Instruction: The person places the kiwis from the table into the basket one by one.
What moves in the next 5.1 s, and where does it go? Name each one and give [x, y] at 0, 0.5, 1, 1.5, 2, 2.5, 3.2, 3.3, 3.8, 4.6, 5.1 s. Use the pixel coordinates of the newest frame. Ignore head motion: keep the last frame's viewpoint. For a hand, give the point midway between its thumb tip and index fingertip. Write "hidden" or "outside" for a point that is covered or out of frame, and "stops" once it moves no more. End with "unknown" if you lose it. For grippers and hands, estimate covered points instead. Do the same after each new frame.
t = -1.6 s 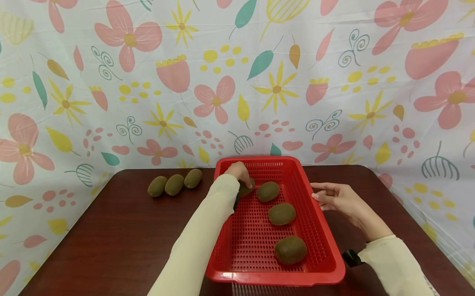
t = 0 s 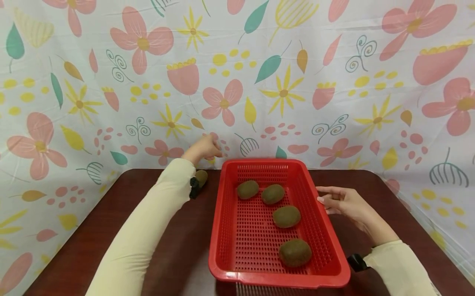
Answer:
brown kiwi: [164, 185] [164, 185] [164, 185] [164, 186] [165, 187] [165, 187] [165, 180] [167, 178] [181, 168] [218, 161] [251, 168]
left hand: [228, 153] [188, 159] [168, 177] [170, 183] [170, 186] [171, 186] [173, 181] [173, 180] [187, 167] [225, 157] [255, 165]

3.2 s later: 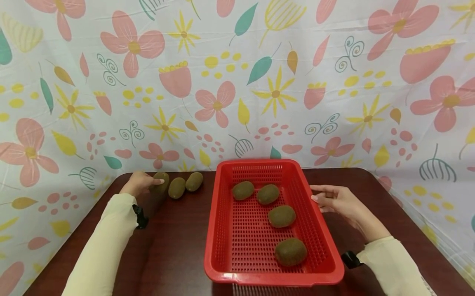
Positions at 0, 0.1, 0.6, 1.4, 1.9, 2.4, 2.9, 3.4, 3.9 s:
brown kiwi: [160, 183] [162, 181] [175, 171] [212, 162] [244, 168] [257, 187] [250, 200] [247, 207] [244, 204]
left hand: [167, 184] [168, 182] [181, 169] [219, 158] [249, 165] [265, 183] [261, 194] [258, 201] [254, 191]

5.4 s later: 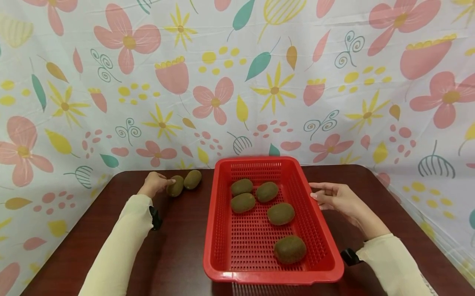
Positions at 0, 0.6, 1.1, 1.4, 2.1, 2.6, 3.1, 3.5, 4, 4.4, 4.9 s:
brown kiwi: [175, 186] [175, 185] [175, 186] [173, 182] [188, 157] [217, 148] [254, 160] [268, 179] [271, 192] [272, 194] [274, 196]
left hand: [177, 180] [180, 183] [178, 183] [176, 179] [192, 154] [222, 145] [261, 158] [274, 179] [278, 190] [280, 192] [282, 194]

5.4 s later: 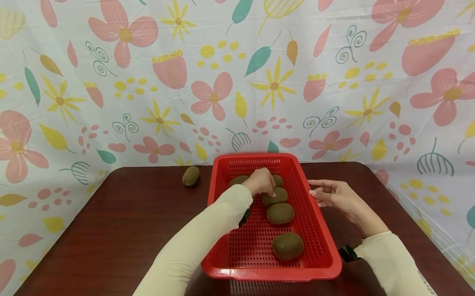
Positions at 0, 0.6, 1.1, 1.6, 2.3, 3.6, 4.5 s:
left hand: [283, 192] [267, 166] [227, 145] [199, 158] [201, 173] [196, 176] [196, 163]

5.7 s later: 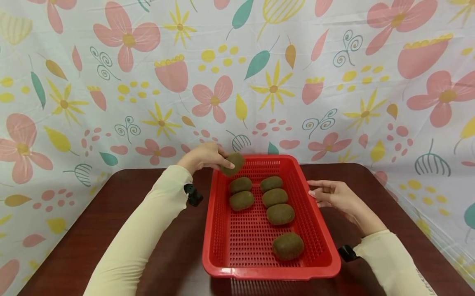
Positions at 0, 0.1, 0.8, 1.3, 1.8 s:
brown kiwi: [232, 164] [237, 166] [254, 194] [253, 209] [255, 219]
left hand: [240, 161] [244, 164] [259, 192] [263, 205] [263, 212]

